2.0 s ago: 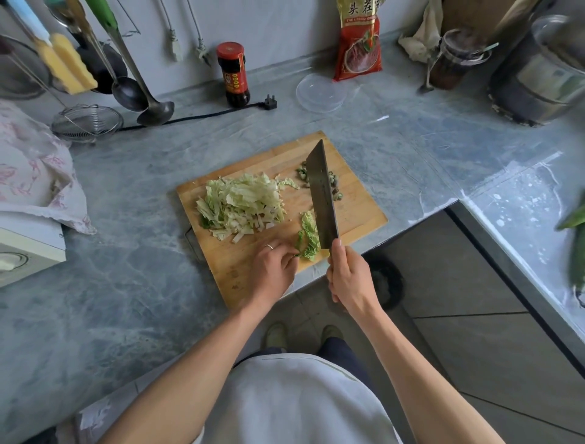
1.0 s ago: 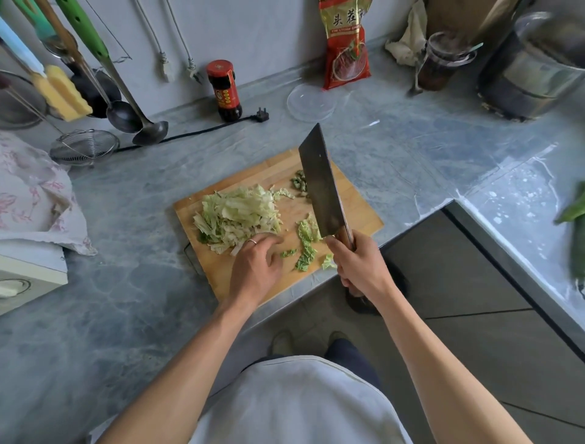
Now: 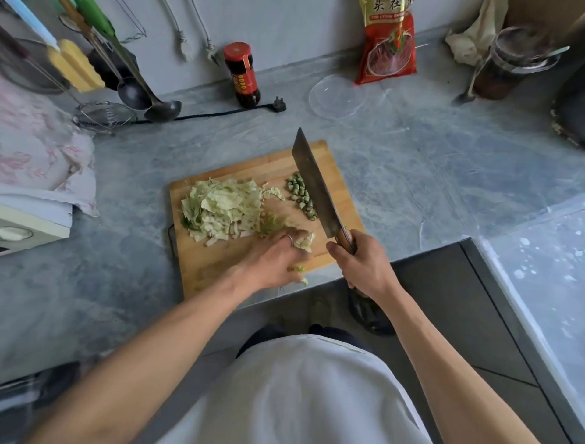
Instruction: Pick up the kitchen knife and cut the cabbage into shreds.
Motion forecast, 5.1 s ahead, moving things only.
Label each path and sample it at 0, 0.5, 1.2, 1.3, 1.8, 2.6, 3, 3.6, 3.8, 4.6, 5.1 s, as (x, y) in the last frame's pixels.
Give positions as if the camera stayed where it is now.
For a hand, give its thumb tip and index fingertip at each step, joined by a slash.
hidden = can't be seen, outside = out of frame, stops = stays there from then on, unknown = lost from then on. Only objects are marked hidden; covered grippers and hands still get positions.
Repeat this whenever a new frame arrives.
cleaver with wooden handle: (319, 192) (312, 198) (309, 176) (304, 173) (283, 175) (283, 179) (255, 185) (227, 191) (232, 174) (216, 220) (210, 246)
shredded cabbage: (223, 210) (223, 210) (215, 207) (214, 210) (219, 210) (217, 207) (224, 212) (207, 210) (205, 209) (184, 192) (184, 192)
left hand: (303, 278)/(309, 259) (265, 242)/(273, 233) (272, 219)/(270, 206) (273, 209)/(273, 188) (260, 207)/(260, 205) (260, 203)/(262, 196) (198, 179)/(192, 176) (201, 185)/(198, 183) (213, 177)/(211, 168) (220, 213)/(229, 203) (201, 197)/(203, 194)
right hand: (330, 243)/(345, 255) (324, 249)/(340, 261) (325, 216)/(337, 233) (319, 209)/(331, 227) (302, 187)/(301, 216) (301, 195)/(307, 223) (275, 209)/(290, 235) (252, 212)/(269, 230) (256, 194)/(269, 213) (243, 240)/(268, 233) (246, 259)/(265, 246)

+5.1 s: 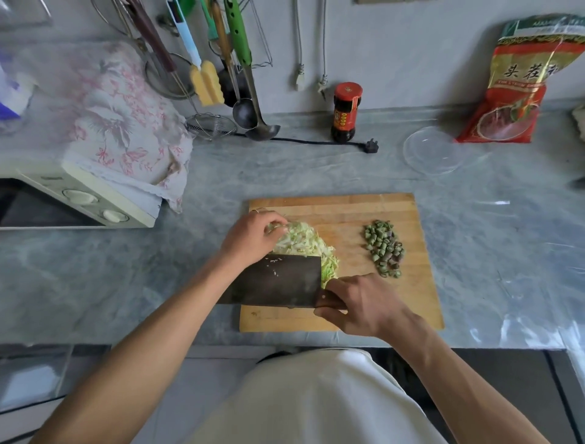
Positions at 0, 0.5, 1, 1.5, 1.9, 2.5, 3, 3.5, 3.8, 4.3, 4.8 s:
cleaver with wooden handle: (283, 282) (291, 281) (282, 279) (289, 278) (300, 248) (328, 206) (335, 211) (337, 214) (340, 220) (332, 231) (335, 217)
shredded cabbage: (302, 247) (302, 247) (302, 247) (302, 247) (302, 247) (302, 247) (302, 247) (302, 247) (302, 247) (299, 253) (289, 248)
left hand: (285, 229)/(286, 224) (293, 236)/(291, 232) (273, 232)/(263, 235) (271, 248)/(295, 239) (248, 218)/(261, 209) (291, 243)/(302, 219) (270, 251)/(290, 239) (281, 238)/(292, 230) (290, 239)/(291, 233) (287, 223)/(273, 209) (286, 205)/(280, 195)
right hand: (317, 307)/(337, 298) (323, 306)/(345, 299) (322, 307)/(342, 302) (322, 304)/(345, 302) (325, 274)/(345, 290) (359, 233)/(341, 258) (363, 233)/(347, 258) (367, 236)/(353, 263) (364, 243)/(357, 271) (353, 264)/(364, 288) (352, 250)/(361, 277)

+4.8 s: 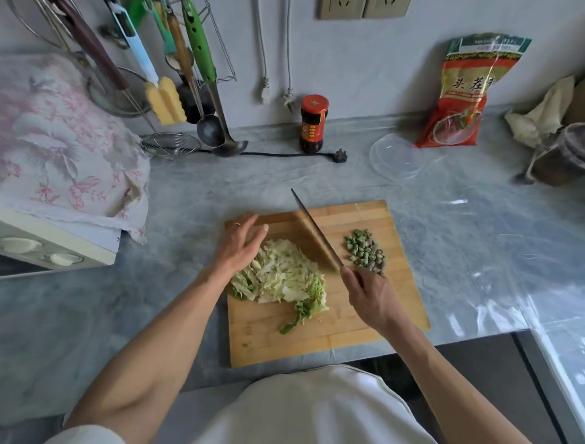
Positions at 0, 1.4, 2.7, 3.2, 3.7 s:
cleaver with wooden handle: (321, 234) (325, 268) (335, 248) (436, 252) (453, 249)
shredded cabbage: (280, 275) (284, 286) (281, 280) stops
left hand: (267, 225)/(257, 213) (294, 293)/(241, 263) (262, 276)/(265, 268) (366, 269)/(367, 272) (421, 274)/(425, 277)
right hand: (343, 268)/(352, 292) (341, 302)/(337, 326) (354, 289)/(364, 312) (432, 298)/(443, 308) (451, 290)/(455, 290)

